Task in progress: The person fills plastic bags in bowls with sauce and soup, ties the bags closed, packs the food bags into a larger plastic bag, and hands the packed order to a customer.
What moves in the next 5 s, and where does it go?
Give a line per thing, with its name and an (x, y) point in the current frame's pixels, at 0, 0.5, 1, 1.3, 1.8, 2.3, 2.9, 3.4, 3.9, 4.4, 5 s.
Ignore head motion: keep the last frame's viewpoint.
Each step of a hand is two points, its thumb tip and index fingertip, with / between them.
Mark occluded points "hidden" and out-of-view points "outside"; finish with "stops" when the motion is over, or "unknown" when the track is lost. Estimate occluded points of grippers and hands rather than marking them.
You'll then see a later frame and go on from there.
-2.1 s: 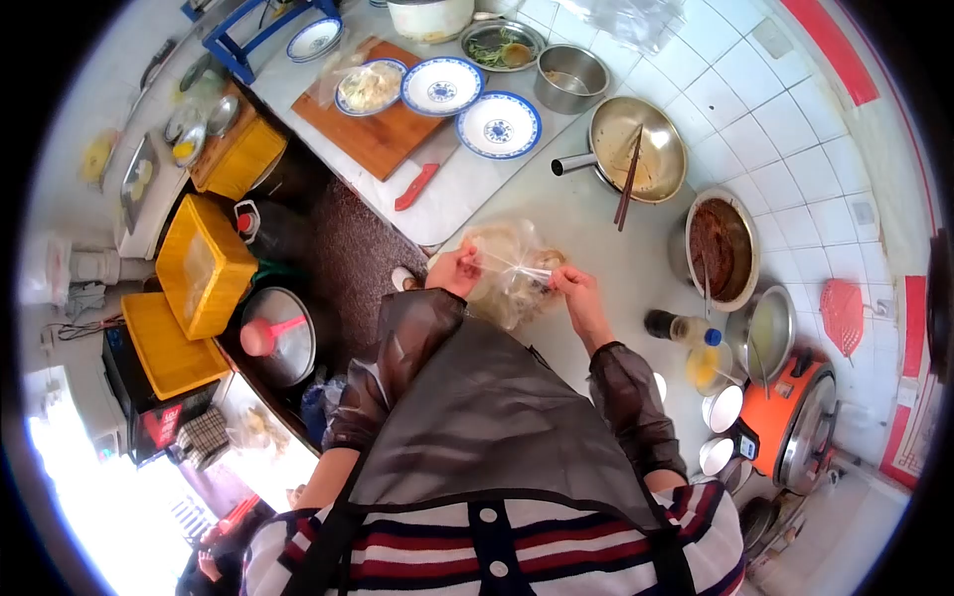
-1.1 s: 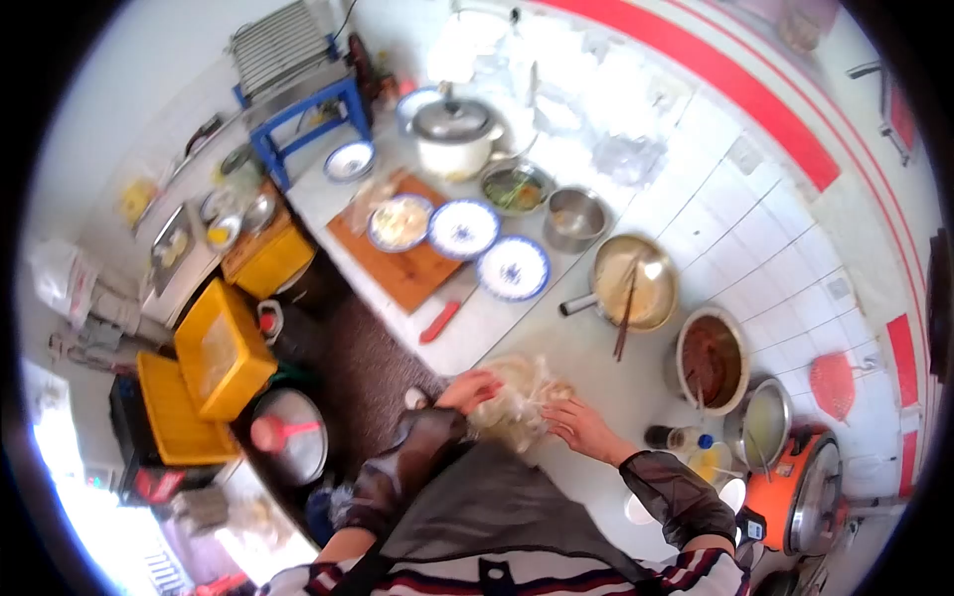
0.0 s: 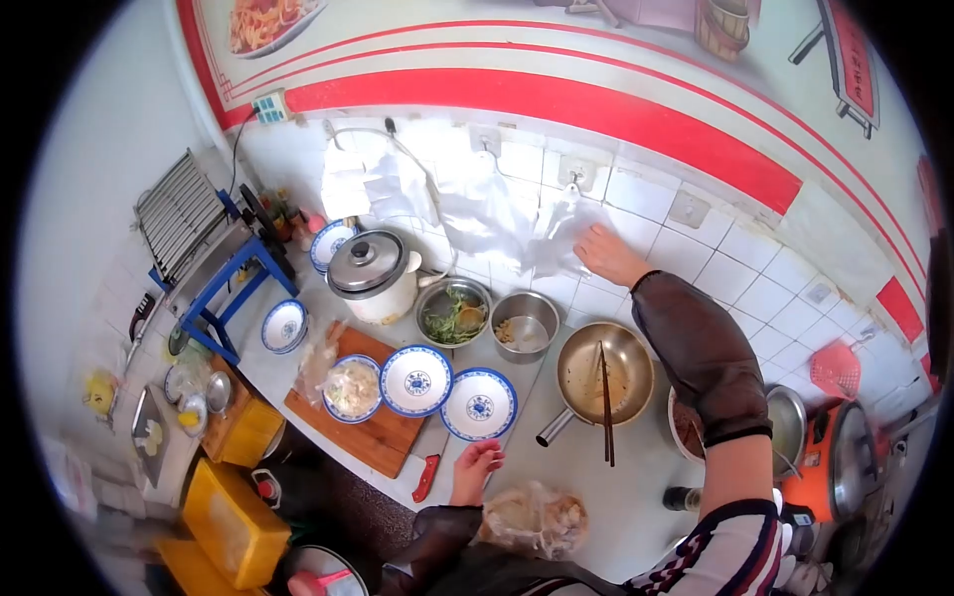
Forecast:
small clear plastic bag: hidden (581, 263) (592, 327) (568, 311) (600, 474) outside outside outside (738, 581) (741, 577) (731, 573)
left hand: (491, 453)/(494, 443) (498, 447)/(502, 437) (457, 464)/(461, 454) (401, 500)/(404, 491) (602, 491)/(605, 482) (659, 584)/(659, 583) (730, 588)/(724, 588) (737, 589)/(728, 589) (732, 561)/(719, 563) (752, 580)/(746, 579) (717, 581)/(723, 566)
right hand: (589, 258)/(587, 253) (601, 273)/(595, 267) (591, 311)/(595, 303) (572, 301)/(572, 299) (614, 499)/(615, 498) outside (747, 591)/(741, 589) (756, 594)/(744, 582) (767, 567)/(761, 568) (756, 558)/(752, 548) (737, 562)/(742, 562)

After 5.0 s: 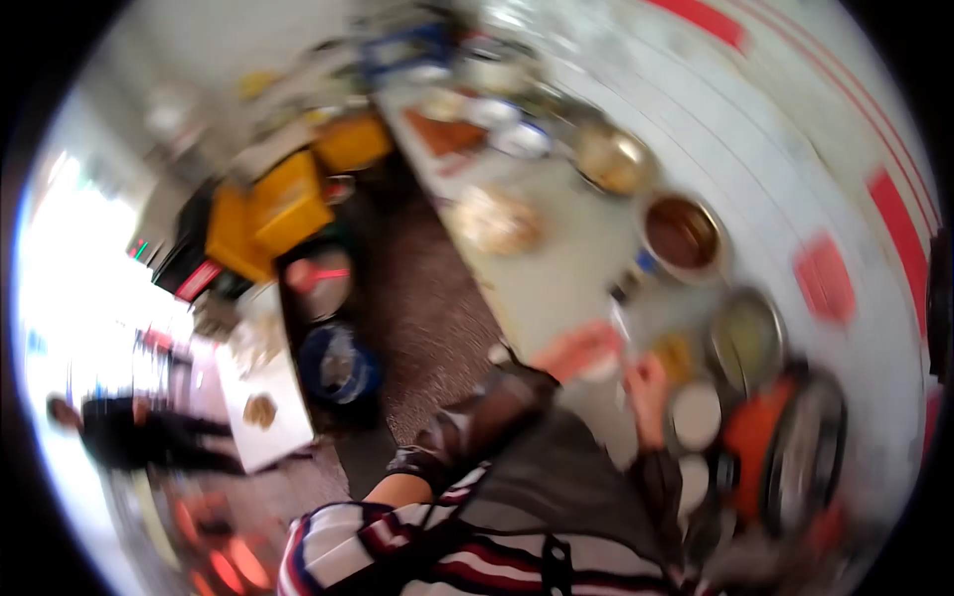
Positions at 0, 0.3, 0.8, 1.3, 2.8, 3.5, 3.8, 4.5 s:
small clear plastic bag: (614, 365) (614, 361) (592, 368) (594, 354) (544, 298) (549, 294) (568, 296) (552, 325)
white paper bowl: (599, 362) (599, 362) (599, 362) (594, 337) (540, 284) (546, 280) (564, 283) (552, 318)
sauce bottle with blue cap: (632, 277) (632, 277) (632, 277) (632, 277) (615, 276) (608, 270) (633, 270) (616, 265)
left hand: (592, 330)/(610, 330) (607, 363)/(609, 362) (570, 351)/(560, 346) (582, 321)/(580, 308) (520, 268)/(523, 271) (524, 264)/(529, 267) (543, 264)/(548, 268) (526, 302)/(542, 308)
right hand: (629, 365)/(634, 375) (615, 369)/(624, 385) (638, 361)/(629, 373) (627, 355)/(612, 352) (614, 285)/(596, 252) (603, 284)/(603, 245) (626, 275)/(606, 252) (615, 286)/(631, 277)

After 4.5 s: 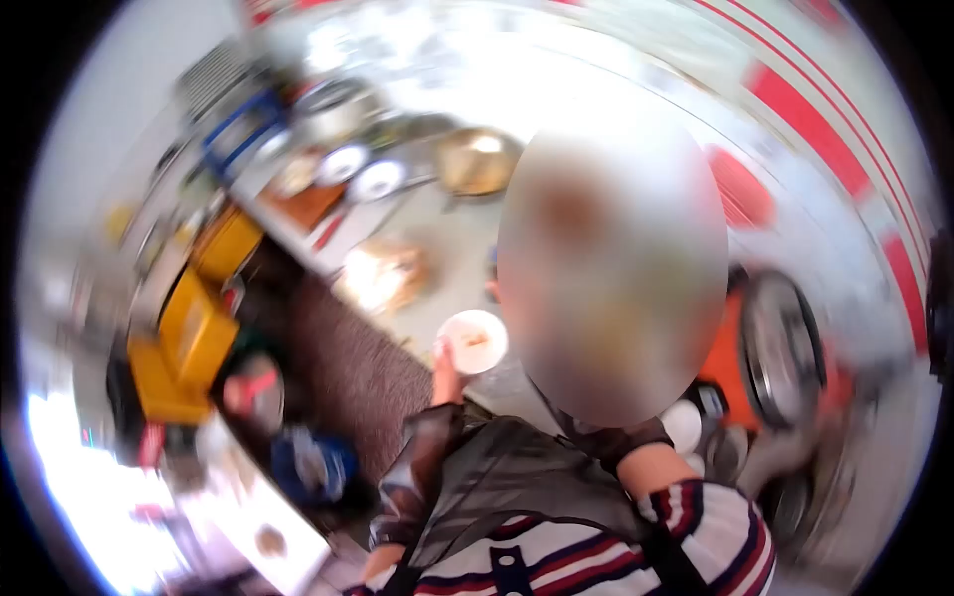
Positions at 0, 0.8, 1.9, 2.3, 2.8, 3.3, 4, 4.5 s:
small clear plastic bag: (475, 347) (613, 301) (634, 289) (627, 299) (637, 307) (622, 347) (625, 342) (588, 320)
white paper bowl: (473, 341) (607, 288) (635, 276) (626, 286) (637, 295) (623, 338) (626, 331) (585, 309)
metal ladle: hidden (677, 288) (695, 288) (691, 296) (674, 380) (688, 383) (684, 377) (665, 298)
left hand: (441, 341)/(459, 335) (590, 265)/(606, 273) (624, 252)/(634, 260) (615, 258)/(617, 267) (626, 270)/(638, 277) (621, 313)/(617, 314) (621, 307)/(616, 309) (565, 297)/(566, 288)
right hand: (517, 284)/(528, 268) (687, 276)/(681, 281) (695, 311)/(697, 303) (705, 305)/(698, 301) (665, 398)/(674, 385) (697, 404)/(691, 394) (681, 399)/(682, 391) (671, 312)/(664, 307)

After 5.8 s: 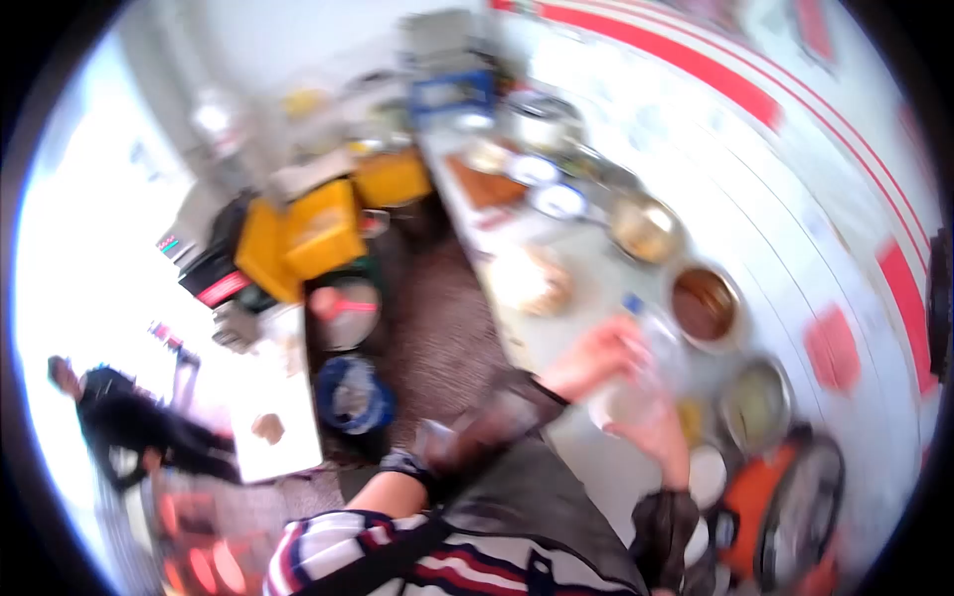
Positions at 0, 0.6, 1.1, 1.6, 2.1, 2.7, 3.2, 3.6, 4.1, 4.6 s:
small clear plastic bag: (644, 375) (391, 313) (336, 336) (290, 362) (315, 361) (315, 360) (320, 351) (321, 347) (311, 360) (308, 341)
left hand: (631, 355)/(635, 343) (352, 344)/(342, 322) (303, 339)/(301, 336) (286, 353)/(281, 351) (295, 352)/(289, 350) (296, 350)/(290, 348) (301, 348)/(297, 348) (301, 345)/(297, 345) (284, 352)/(282, 352) (275, 337)/(273, 335)
right hand: (609, 420)/(634, 364) (314, 320)/(315, 320) (297, 332)/(275, 322) (266, 345)/(250, 336) (295, 336)/(281, 333) (297, 337)/(292, 334) (286, 326)/(269, 316) (279, 314)/(270, 317) (300, 332)/(283, 308) (275, 331)/(274, 327)

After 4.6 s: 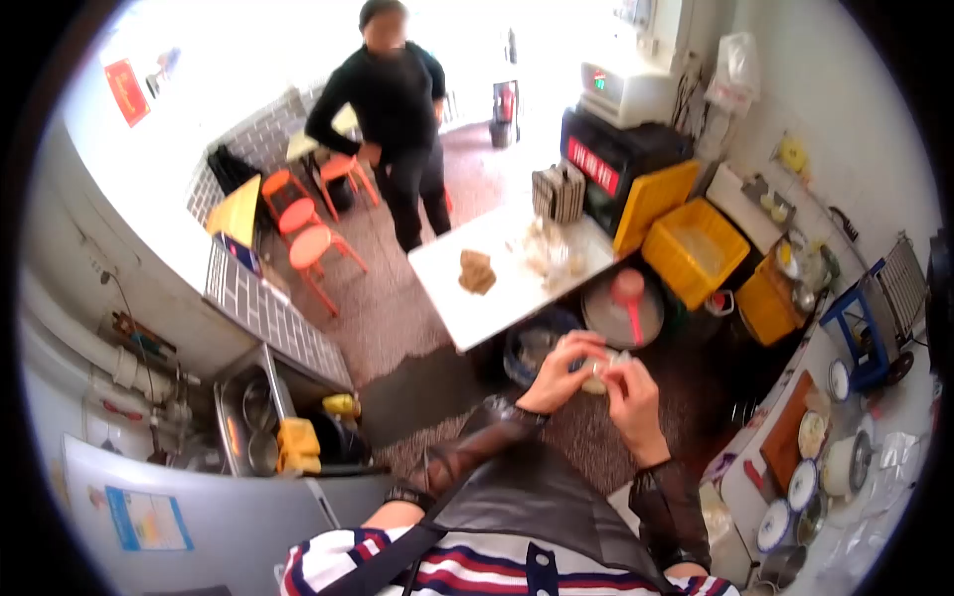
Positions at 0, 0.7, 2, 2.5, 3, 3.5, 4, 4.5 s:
small clear plastic bag: (601, 372) (592, 380) (680, 484) (739, 505) stops
medium clear plastic bag: hidden hidden hidden hidden (847, 548) (817, 475) (805, 461) (824, 433)
left hand: (599, 369)/(600, 363) (596, 375)/(593, 369) (718, 472)/(717, 483) (780, 464)/(780, 467) (820, 472)/(813, 479) (831, 468)/(819, 479) (809, 423)/(800, 429) (832, 412)/(828, 417)
right hand: (608, 379)/(614, 378) (603, 375)/(608, 372) (738, 482)/(743, 485) (784, 512)/(786, 513) (834, 549)/(839, 545) (814, 491)/(811, 492) (808, 479)/(803, 479) (817, 452)/(817, 454)

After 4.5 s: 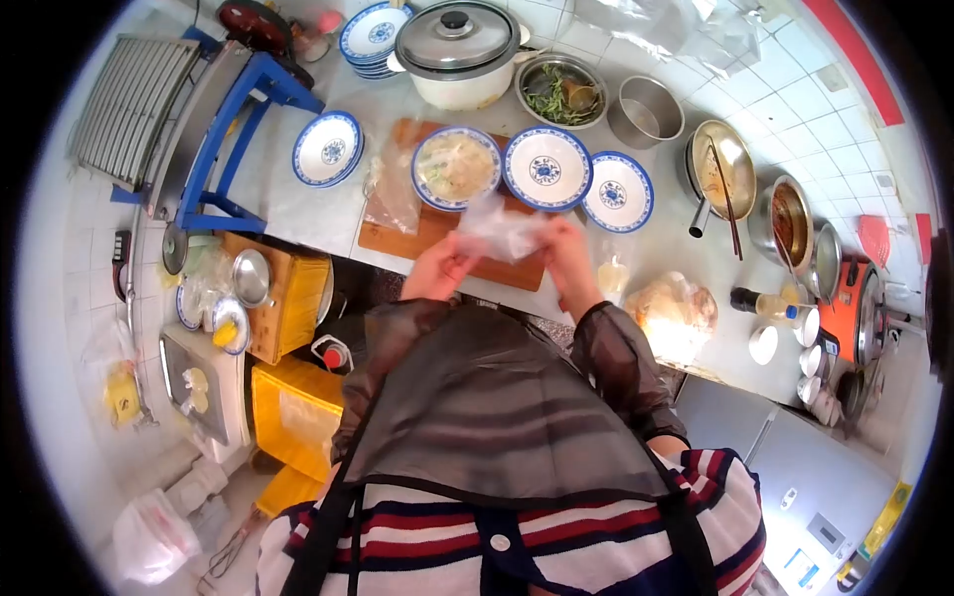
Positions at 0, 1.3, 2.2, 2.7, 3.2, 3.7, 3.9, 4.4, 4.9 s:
medium clear plastic bag: (501, 231) (507, 242) (505, 255) hidden hidden hidden hidden hidden hidden
large white plastic bag with red print: hidden hidden hidden hidden hidden (142, 550) (147, 551) (192, 533) (319, 558)
left hand: (457, 235)/(464, 229) (466, 254)/(453, 249) (485, 244)/(467, 231) (508, 261)/(504, 243) (309, 468)/(303, 460) (334, 509)/(333, 505) (310, 515)/(309, 511) (202, 517)/(200, 509) (343, 521)/(345, 512)
right hand: (537, 229)/(545, 230) (611, 271)/(622, 253) (530, 236)/(536, 231) (545, 227)/(546, 204) (252, 515)/(249, 512) (154, 531)/(150, 528) (153, 530)/(152, 530) (212, 537)/(203, 532) (319, 501)/(322, 497)

